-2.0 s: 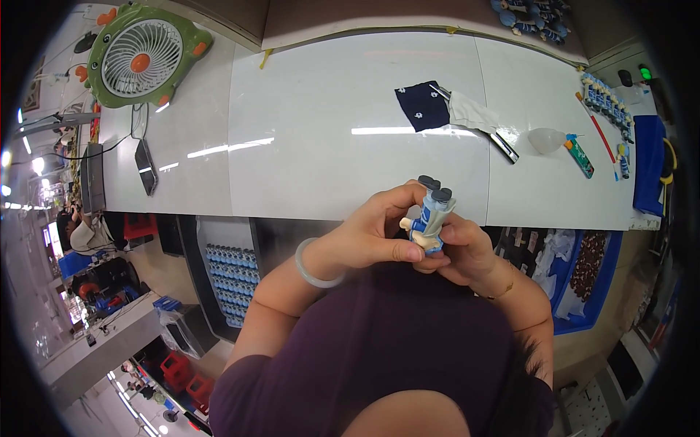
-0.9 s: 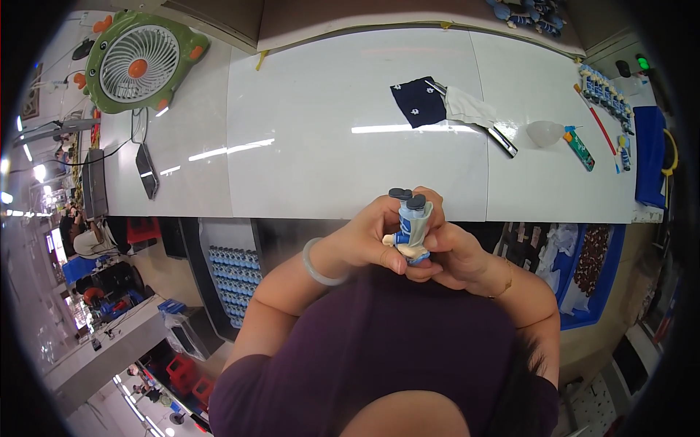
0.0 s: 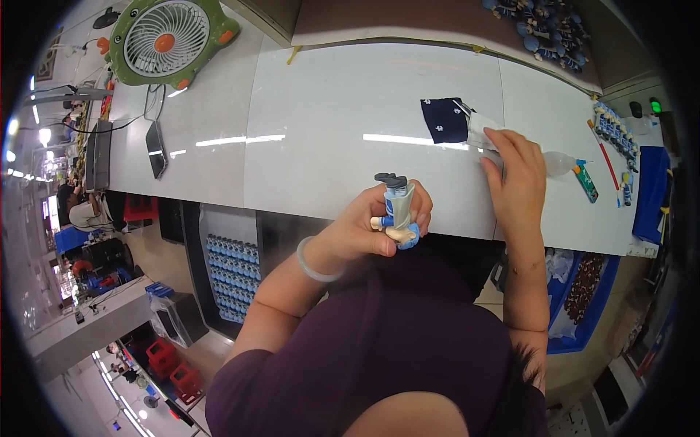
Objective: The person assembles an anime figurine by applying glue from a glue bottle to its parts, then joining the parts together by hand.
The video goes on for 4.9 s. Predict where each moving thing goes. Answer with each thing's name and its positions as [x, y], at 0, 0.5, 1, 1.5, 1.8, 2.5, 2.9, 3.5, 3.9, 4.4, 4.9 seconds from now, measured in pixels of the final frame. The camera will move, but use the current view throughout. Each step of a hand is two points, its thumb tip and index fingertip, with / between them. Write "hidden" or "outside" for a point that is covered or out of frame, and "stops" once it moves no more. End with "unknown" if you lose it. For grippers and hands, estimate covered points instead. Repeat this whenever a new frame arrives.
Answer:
blue-haired anime figurine: [398, 211] [416, 207] [425, 203] [459, 220] [459, 214] [456, 218] [436, 223] [430, 219] [436, 213] [436, 227] [437, 229]
translucent glue bottle with blue needle tip: [560, 164] [560, 164] [560, 164] [560, 164] [560, 164] [560, 164] [560, 164] [526, 215] [495, 241] [502, 252] [502, 253]
white tissue: [481, 131] [486, 143] [488, 162] stops
left hand: [398, 263]/[409, 219] [399, 252]/[429, 215] [409, 236]/[431, 198] [434, 245]/[451, 204] [434, 240]/[453, 202] [450, 250]/[466, 194] [443, 265]/[442, 210] [438, 263]/[443, 209] [432, 267]/[443, 211] [430, 264]/[436, 221] [430, 261]/[434, 221]
right hand: [495, 157]/[495, 150] [499, 164]/[497, 152] [504, 182]/[501, 157] [460, 232]/[426, 240] [461, 227]/[429, 235] [462, 231]/[435, 246] [581, 194]/[601, 184] [516, 221]/[515, 193] [477, 255]/[486, 224] [497, 248]/[504, 228] [503, 254]/[503, 237]

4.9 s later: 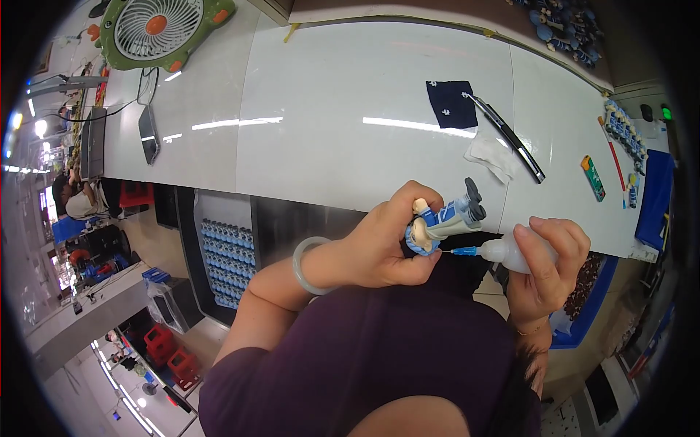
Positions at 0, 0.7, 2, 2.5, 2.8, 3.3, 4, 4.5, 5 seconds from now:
blue-haired anime figurine: [443, 222] [444, 219] [437, 199] [446, 193] [460, 212] [477, 247] [475, 243] [461, 226] [454, 226]
translucent glue bottle with blue needle tip: [512, 251] [515, 251] [584, 160] stops
white tissue: [492, 154] [492, 154] [492, 154] [462, 208] [505, 155] stops
left hand: [433, 256]/[440, 213] [434, 255]/[440, 212] [432, 242]/[443, 205] [444, 227]/[446, 189] [437, 224]/[450, 199] [435, 247]/[460, 219] [441, 263]/[456, 234] [431, 207]/[446, 212] [430, 197]/[446, 202]
right hand: [510, 250]/[513, 233] [517, 255]/[514, 237] [542, 178]/[555, 169] [474, 225]/[463, 219] [510, 206]/[520, 177] [495, 265]/[505, 271] [495, 242]/[509, 230] [481, 233]/[495, 222] [468, 240]/[481, 234]

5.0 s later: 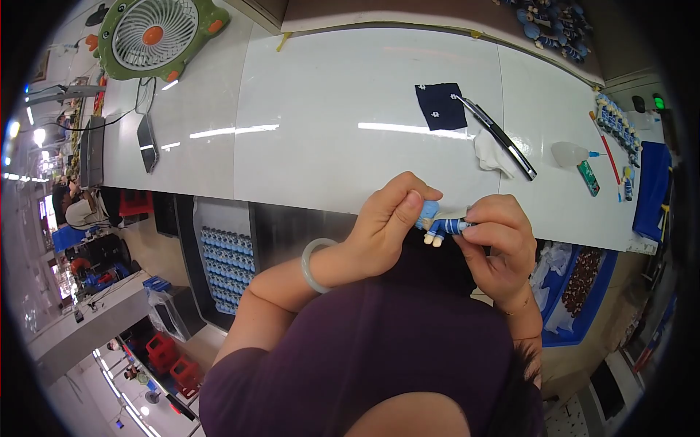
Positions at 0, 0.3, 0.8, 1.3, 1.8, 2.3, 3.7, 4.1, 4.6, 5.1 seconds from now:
blue-haired anime figurine: [443, 224] [455, 230] [431, 229] [431, 232] [431, 224] [419, 221] [411, 189] [414, 197] [407, 214] [413, 212]
translucent glue bottle with blue needle tip: [570, 154] [570, 154] [570, 154] [567, 150] [507, 228] [512, 232] [504, 233] [503, 234] [508, 231] [508, 229]
left hand: [418, 196]/[435, 201] [427, 215]/[441, 216] [438, 247]/[440, 212] [439, 243]/[439, 211] [431, 247]/[437, 214] [422, 260]/[434, 212] [423, 228]/[426, 196] [419, 243]/[440, 212] [435, 241]/[437, 205] [422, 236]/[429, 219]
right hand: [459, 237]/[469, 230] [475, 235]/[481, 234] [578, 209]/[614, 201] [553, 152]/[566, 133] [495, 235]/[501, 208] [505, 230]/[512, 209] [498, 236]/[503, 211] [498, 234]/[505, 210] [504, 234]/[513, 208] [506, 230]/[513, 204]

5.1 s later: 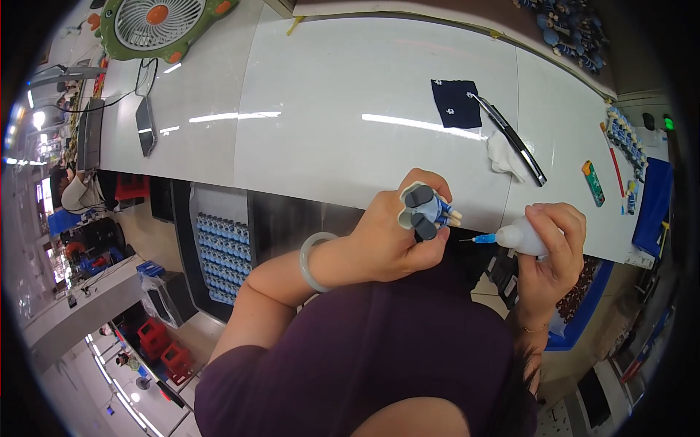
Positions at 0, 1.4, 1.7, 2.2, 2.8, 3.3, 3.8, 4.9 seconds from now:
blue-haired anime figurine: [425, 212] [419, 197] [421, 196] [420, 197] [414, 194] [415, 199] [425, 199] [452, 241]
translucent glue bottle with blue needle tip: [522, 237] [521, 243] [522, 242] [521, 242] [570, 137] stops
white tissue: [506, 156] [506, 156] [506, 156] [506, 156] [506, 156] [495, 155] [483, 180] [491, 165]
left hand: [433, 238]/[442, 221] [430, 238]/[444, 215] [430, 239]/[447, 214] [430, 239]/[448, 214] [406, 229]/[436, 232] [411, 235]/[456, 209] [403, 219]/[440, 225] [433, 186]/[454, 234]
right hand: [516, 236]/[528, 212] [533, 245]/[529, 227] [531, 242]/[530, 223] [534, 244]/[532, 225] [557, 141]/[568, 129] [507, 172]/[505, 161] [503, 200]/[499, 179] [433, 304]/[465, 281]

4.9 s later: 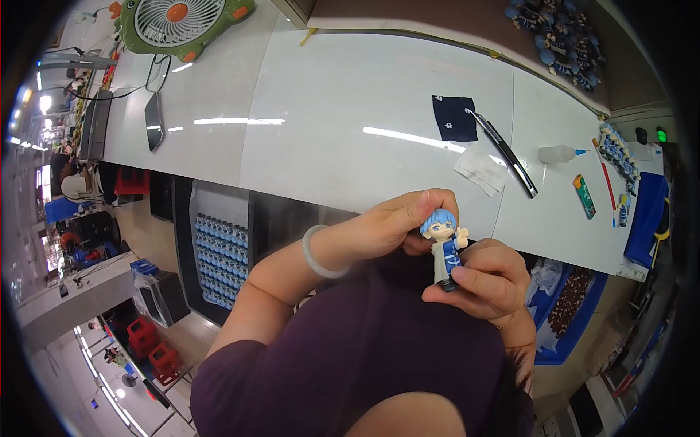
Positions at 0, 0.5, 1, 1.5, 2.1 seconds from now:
blue-haired anime figurine: [444, 248] [448, 251] [456, 204] [236, 111] [244, 116]
left hand: [426, 191]/[445, 237] [419, 196]/[431, 244] [429, 212]/[444, 183] [215, 104]/[217, 98] [166, 113]/[148, 128]
right hand: [424, 303]/[454, 278] [428, 303]/[464, 273] [438, 245]/[441, 240] [436, 198]/[437, 176] [438, 197]/[438, 179]

